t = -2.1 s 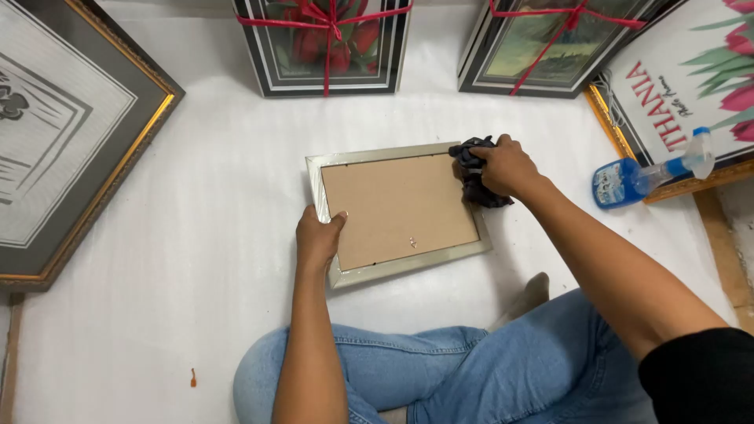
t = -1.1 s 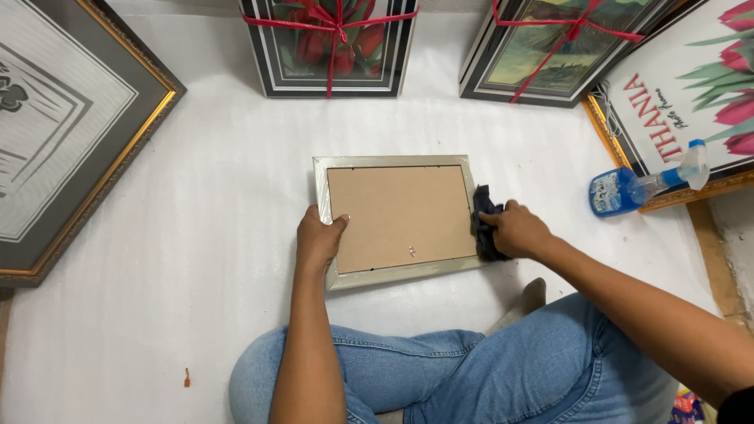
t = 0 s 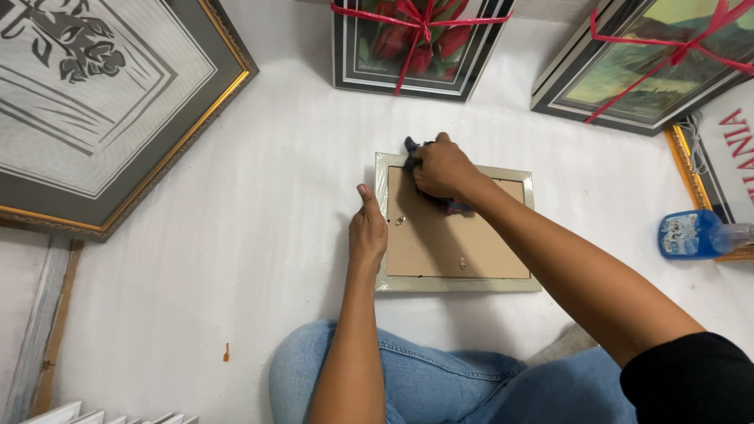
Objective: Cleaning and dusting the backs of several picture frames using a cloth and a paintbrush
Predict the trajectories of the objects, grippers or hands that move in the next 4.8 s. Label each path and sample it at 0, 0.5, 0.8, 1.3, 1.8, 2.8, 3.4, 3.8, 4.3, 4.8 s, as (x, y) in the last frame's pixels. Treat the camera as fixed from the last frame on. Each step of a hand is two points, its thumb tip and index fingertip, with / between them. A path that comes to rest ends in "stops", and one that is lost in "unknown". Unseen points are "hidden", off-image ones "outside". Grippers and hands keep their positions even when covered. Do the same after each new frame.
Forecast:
picture frame with brown backing: (457, 224) (457, 220) (449, 223) (449, 225) (442, 222) (439, 213) (436, 149) (418, 75) (425, 20) (407, 13)
dark cloth: (431, 177) (388, 234) (423, 287) (570, 302) (593, 285) stops
left hand: (360, 184)/(377, 202) (346, 177)/(378, 199) (354, 185)/(368, 204) (404, 219)/(392, 211) (407, 225)/(393, 207) (393, 216)/(381, 205) (473, 147)/(479, 117) (497, 25)/(506, 16) outside outside
right hand: (421, 170)/(414, 162) (396, 259)/(391, 240) (438, 315)/(418, 284) (551, 257)/(562, 236) (519, 248)/(538, 228) (532, 226)/(533, 223) (527, 241)/(530, 227) (524, 246)/(521, 233) (520, 250)/(515, 237) (524, 257)/(516, 242)

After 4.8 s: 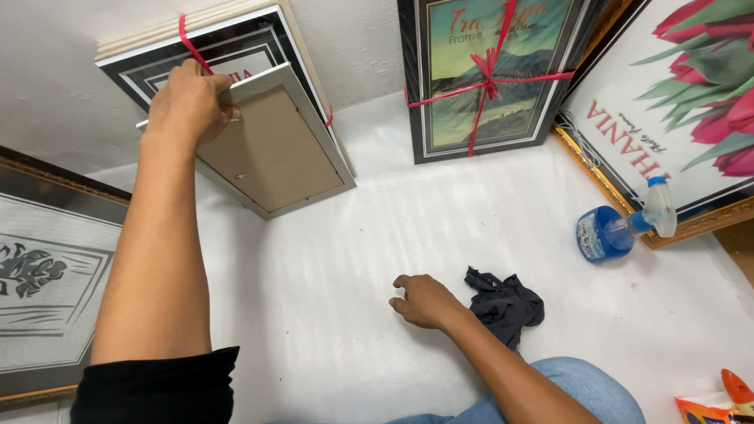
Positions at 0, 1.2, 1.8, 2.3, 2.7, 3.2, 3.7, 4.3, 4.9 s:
picture frame with brown backing: (262, 144) (303, 178) stops
white ornate picture frame with brown backing: outside outside outside outside outside (338, 279) (363, 282) (370, 282) (370, 282)
dark cloth: (505, 305) (505, 305) (505, 305) (505, 305) (505, 305) (505, 305) (505, 305) (497, 305) (378, 272)
left hand: (234, 113)/(228, 89) outside outside outside outside (271, 295)/(268, 301) (301, 296)/(296, 302) (293, 303)/(279, 297) (305, 317)/(301, 309)
right hand: (396, 302)/(399, 287) (335, 335)/(338, 316) outside outside outside/(283, 399) (394, 266)/(425, 241) (419, 271)/(435, 255) (479, 292)/(495, 254) (377, 285)/(385, 258)

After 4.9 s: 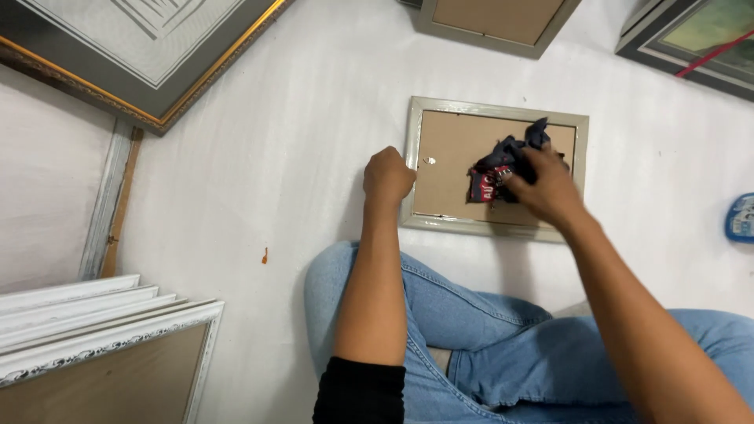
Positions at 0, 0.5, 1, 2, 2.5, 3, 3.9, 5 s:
dark cloth: (509, 165) (506, 147) (503, 170) (676, 260) stops
paintbrush with orange-tipped handle: hidden hidden hidden outside outside outside (576, 225) (431, 108)
left hand: (403, 174)/(395, 162) (425, 169)/(398, 167) (428, 169)/(400, 164) (424, 164)/(395, 165) (428, 168)/(399, 164) (413, 168)/(388, 163) (413, 171)/(393, 161) (390, 127)/(391, 144)
right hand: (511, 180)/(527, 155) (467, 174)/(475, 147) (490, 184)/(490, 159) outside outside outside (582, 208)/(582, 215) (433, 91)/(442, 100)

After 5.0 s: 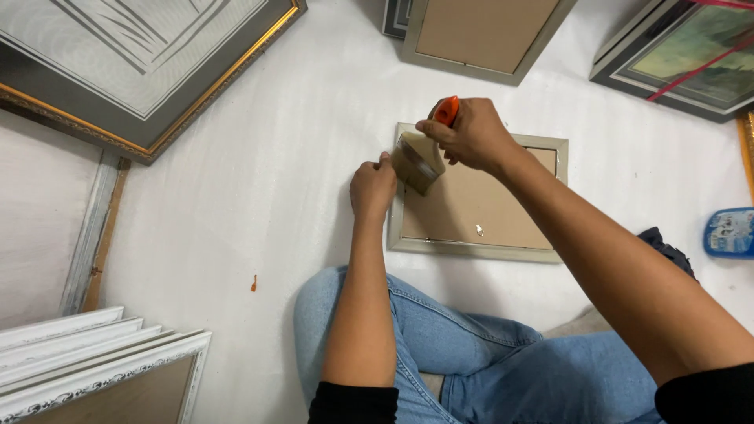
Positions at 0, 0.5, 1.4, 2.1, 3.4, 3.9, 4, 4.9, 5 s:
paintbrush with orange-tipped handle: (426, 147) (494, 123) (605, 192) (461, 223) (597, 191) (517, 168) (572, 173) (568, 147) (608, 153)
left hand: (384, 157)/(385, 172) (388, 171)/(388, 177) (391, 171)/(384, 172) (395, 173)/(386, 177) (402, 172)/(388, 176) stops
right hand: (426, 125)/(435, 132) (504, 99)/(507, 112) (604, 208)/(601, 193) (467, 212)/(466, 212) (603, 174)/(605, 184) (536, 155)/(533, 160) (591, 157)/(587, 166) (593, 126)/(592, 138) (629, 130)/(629, 145)

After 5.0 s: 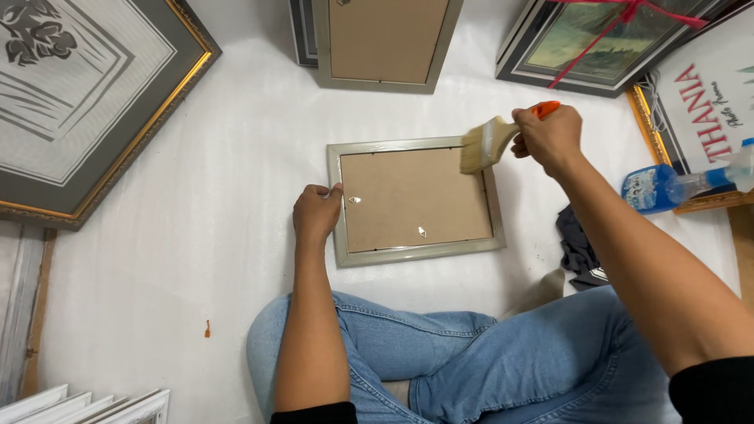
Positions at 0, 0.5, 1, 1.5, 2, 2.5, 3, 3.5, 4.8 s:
white ornate picture frame with brown backing: (415, 199) (415, 199) (415, 199) (415, 199) (415, 199) (415, 199) (415, 199) (415, 199) (430, 176)
paintbrush with orange-tipped handle: (503, 137) (483, 225) (368, 238) (311, 167) (461, 128) (441, 232) (566, 173) (582, 212) (582, 212)
left hand: (338, 188)/(325, 195) (336, 190)/(323, 196) (327, 186)/(319, 194) (322, 186)/(318, 193) (330, 187)/(323, 197) (329, 191)/(329, 214) (329, 193)/(326, 216) (348, 209)/(328, 207) (336, 175)/(345, 167)
right hand: (518, 113)/(522, 126) (500, 241)/(497, 229) (397, 251)/(396, 240) (368, 161)/(371, 166) (490, 121)/(491, 129) (423, 244)/(421, 240) (531, 177)/(536, 179) (532, 171)/(545, 158) (510, 168)/(506, 152)

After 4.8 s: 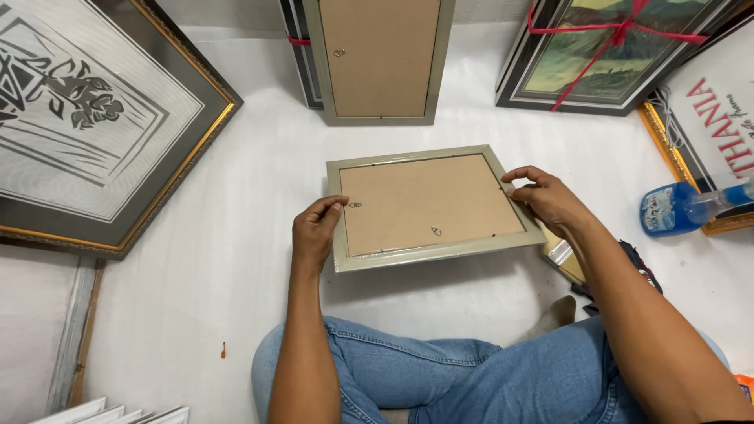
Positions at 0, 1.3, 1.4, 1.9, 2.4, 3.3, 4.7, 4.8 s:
white ornate picture frame with brown backing: (429, 205) (420, 228) (423, 228) (408, 227) (402, 224) (403, 225) (410, 226) (410, 226)
paintbrush with orange-tipped handle: (558, 250) (558, 250) (558, 250) (554, 236) (381, 260) (380, 234) (495, 146) (488, 164)
left hand: (338, 209)/(346, 201) (365, 205)/(355, 222) (368, 200)/(357, 217) (353, 202)/(348, 214) (335, 194)/(344, 221) (321, 190)/(334, 202) stops
right hand: (510, 194)/(506, 178) (515, 176)/(510, 207) (519, 174)/(514, 203) (538, 229)/(548, 219) (421, 259)/(409, 243) (414, 230)/(408, 210) (516, 145)/(516, 132) (509, 165)/(503, 152)

